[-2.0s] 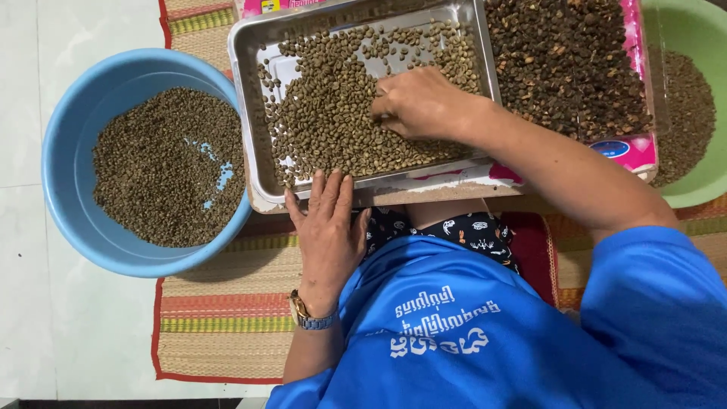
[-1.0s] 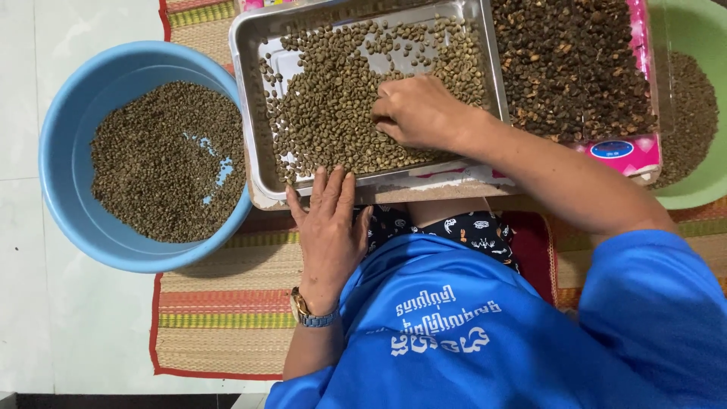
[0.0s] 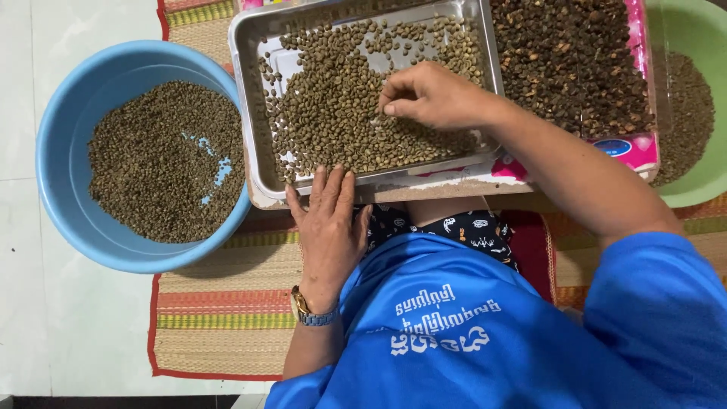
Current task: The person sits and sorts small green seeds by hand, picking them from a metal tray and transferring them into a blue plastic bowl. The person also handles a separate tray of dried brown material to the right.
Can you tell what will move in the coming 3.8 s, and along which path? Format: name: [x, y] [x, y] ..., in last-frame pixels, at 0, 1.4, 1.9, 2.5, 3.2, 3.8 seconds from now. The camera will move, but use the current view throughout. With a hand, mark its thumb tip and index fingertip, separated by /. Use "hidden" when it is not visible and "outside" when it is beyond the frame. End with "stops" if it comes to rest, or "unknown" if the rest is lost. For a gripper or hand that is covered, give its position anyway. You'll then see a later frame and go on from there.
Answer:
left hand: [367, 208]/[351, 174] [372, 184]/[357, 146] [363, 148]/[381, 124] [373, 117]/[377, 113] [348, 91]/[359, 99] [319, 143]/[323, 147]
right hand: [392, 110]/[393, 113] [582, 37]/[577, 41] [477, 121]/[468, 109] [461, 133]/[461, 129] [447, 138]/[441, 132] [408, 114]/[399, 107]

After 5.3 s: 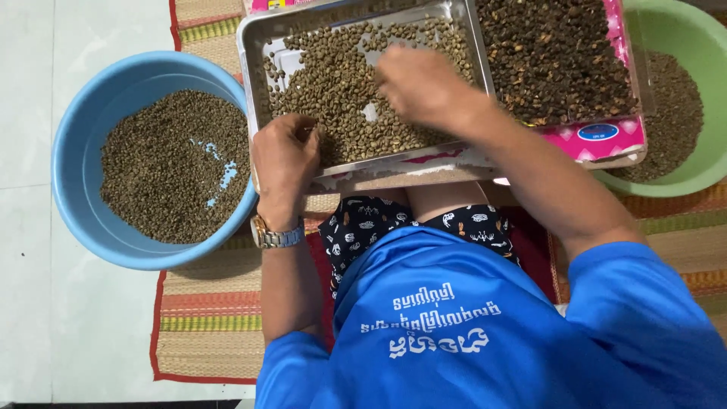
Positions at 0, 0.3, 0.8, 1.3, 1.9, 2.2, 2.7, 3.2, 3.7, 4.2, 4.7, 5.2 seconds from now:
left hand: [315, 132]/[312, 125] [311, 122]/[311, 112] [414, 112]/[415, 117] [307, 126]/[318, 112] [341, 144]/[337, 139] [343, 142]/[339, 137] [342, 140]/[337, 137] [343, 142]/[338, 135] [347, 141]/[340, 136] [365, 70]/[371, 92] [366, 72]/[369, 85] [361, 69]/[361, 81]
right hand: [394, 84]/[387, 79] [555, 23]/[555, 19] [456, 97]/[444, 82] [432, 115]/[423, 108] [401, 86]/[399, 90] [397, 83]/[401, 87] [400, 84]/[398, 92] [391, 86]/[387, 82] [454, 39]/[454, 44] [535, 30]/[542, 30] [481, 50]/[468, 40] [464, 77]/[454, 68]

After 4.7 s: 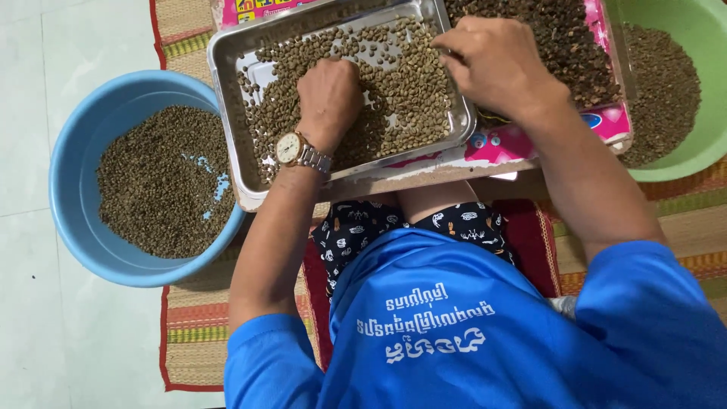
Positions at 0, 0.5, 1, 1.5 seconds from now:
left hand: [341, 80]/[345, 92] [336, 77]/[337, 89] [342, 54]/[338, 67] [382, 58]/[381, 72]
right hand: [449, 50]/[435, 41] [433, 80]/[423, 71] [404, 74]/[389, 68] outside/[472, 0]

